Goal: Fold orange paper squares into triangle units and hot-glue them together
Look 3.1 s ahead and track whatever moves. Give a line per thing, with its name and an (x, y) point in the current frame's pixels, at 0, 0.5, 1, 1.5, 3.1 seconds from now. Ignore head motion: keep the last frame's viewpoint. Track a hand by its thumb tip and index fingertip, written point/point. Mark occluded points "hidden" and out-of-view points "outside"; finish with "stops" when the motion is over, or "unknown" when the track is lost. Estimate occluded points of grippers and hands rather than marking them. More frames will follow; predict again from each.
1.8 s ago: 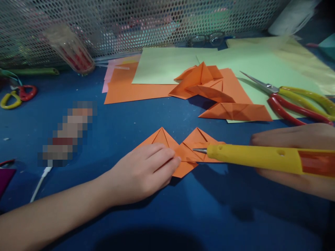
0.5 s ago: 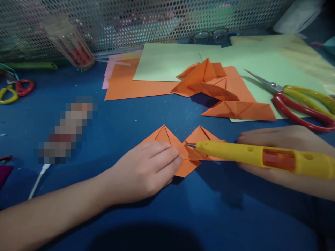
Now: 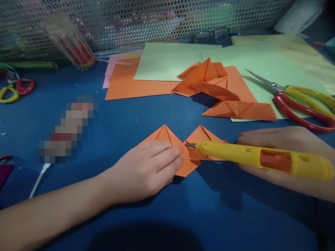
yellow hot glue gun: (261, 158) (275, 160) (281, 168) (281, 171) (266, 159)
right hand: (231, 156)/(252, 167) (243, 163)/(272, 169) (256, 168)/(278, 180) (273, 176)/(282, 181) (238, 161)/(253, 170)

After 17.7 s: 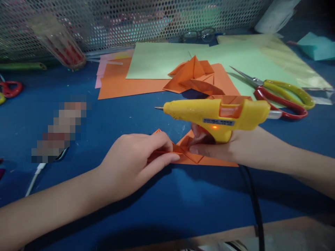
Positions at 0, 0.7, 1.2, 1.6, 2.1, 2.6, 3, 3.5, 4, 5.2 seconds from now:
yellow hot glue gun: (217, 116) (219, 120) (216, 118) (216, 117) (215, 117) (214, 117) (211, 120) (212, 122) (216, 127) (208, 134)
left hand: (176, 154)/(166, 159) (177, 153)/(165, 159) (175, 150)/(164, 157) (175, 150)/(162, 158) (174, 149)/(163, 157) (175, 147)/(165, 156) (172, 151)/(171, 159) (172, 155)/(172, 164) (170, 155)/(172, 167) (172, 155)/(175, 163)
right hand: (192, 149)/(199, 143) (189, 149)/(203, 148) (191, 153)/(203, 147) (191, 154)/(203, 149) (192, 152)/(199, 147) (191, 153)/(199, 149) (195, 153)/(201, 149) (193, 153)/(199, 150) (182, 164)/(185, 158) (186, 166)/(181, 159)

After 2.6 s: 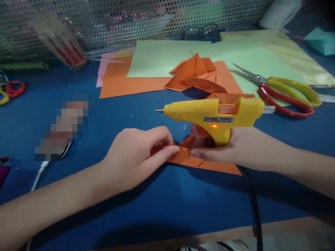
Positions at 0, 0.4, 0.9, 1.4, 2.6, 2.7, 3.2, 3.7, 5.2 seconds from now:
yellow hot glue gun: (215, 115) (212, 118) (213, 120) (217, 126) (209, 133) (210, 133) (213, 132) (217, 124) (218, 126)
left hand: (175, 146)/(165, 155) (173, 150)/(171, 157) (172, 153)/(173, 163) (171, 154)/(172, 166) (173, 153)/(176, 162) (173, 159)/(174, 163) (173, 158)/(170, 170) (182, 156)/(170, 162) (171, 154)/(162, 172)
right hand: (191, 152)/(199, 148) (195, 152)/(202, 148) (194, 152)/(199, 149) (183, 162)/(185, 157) (187, 165)/(182, 158) (193, 163)/(187, 158) (187, 166)/(186, 160) (189, 160)/(189, 156) (192, 159)/(191, 159)

